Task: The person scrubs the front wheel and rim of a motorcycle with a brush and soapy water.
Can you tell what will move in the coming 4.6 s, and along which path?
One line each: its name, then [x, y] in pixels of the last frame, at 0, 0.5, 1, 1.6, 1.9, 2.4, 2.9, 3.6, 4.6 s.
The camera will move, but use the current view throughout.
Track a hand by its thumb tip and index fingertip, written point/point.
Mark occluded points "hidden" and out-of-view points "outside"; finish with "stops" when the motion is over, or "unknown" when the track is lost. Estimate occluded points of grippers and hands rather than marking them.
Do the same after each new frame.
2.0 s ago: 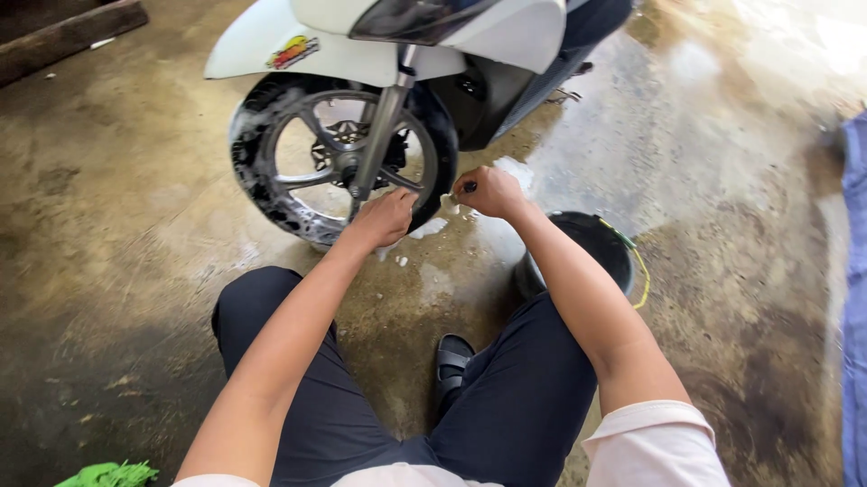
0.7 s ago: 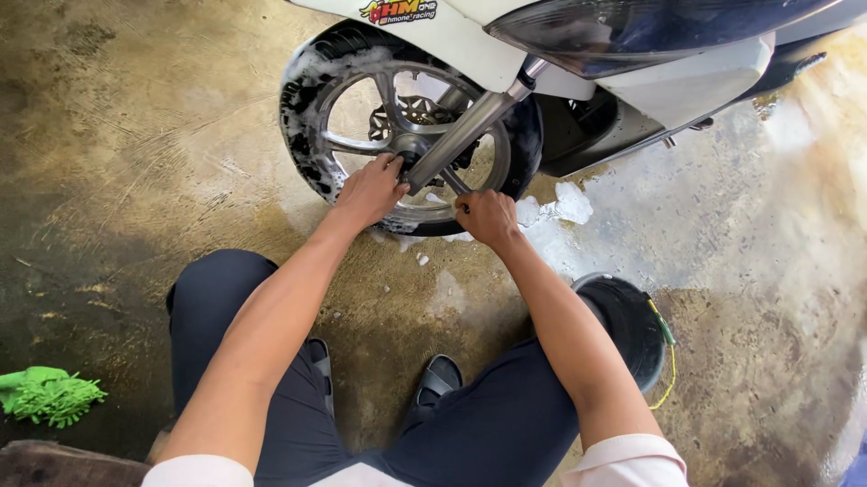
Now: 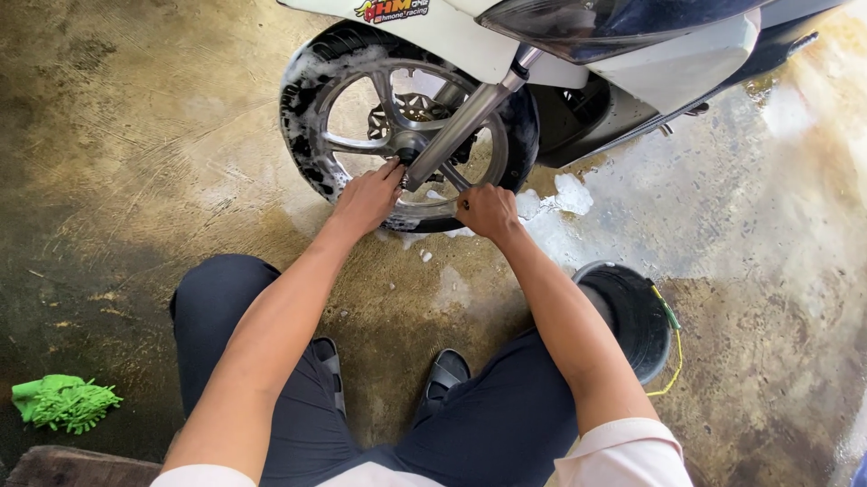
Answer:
left hand: [398, 188]/[401, 167] [401, 187]/[402, 169] [401, 188]/[402, 169] [398, 193]/[401, 172] [397, 197]/[401, 175] [395, 201]/[400, 171] stops

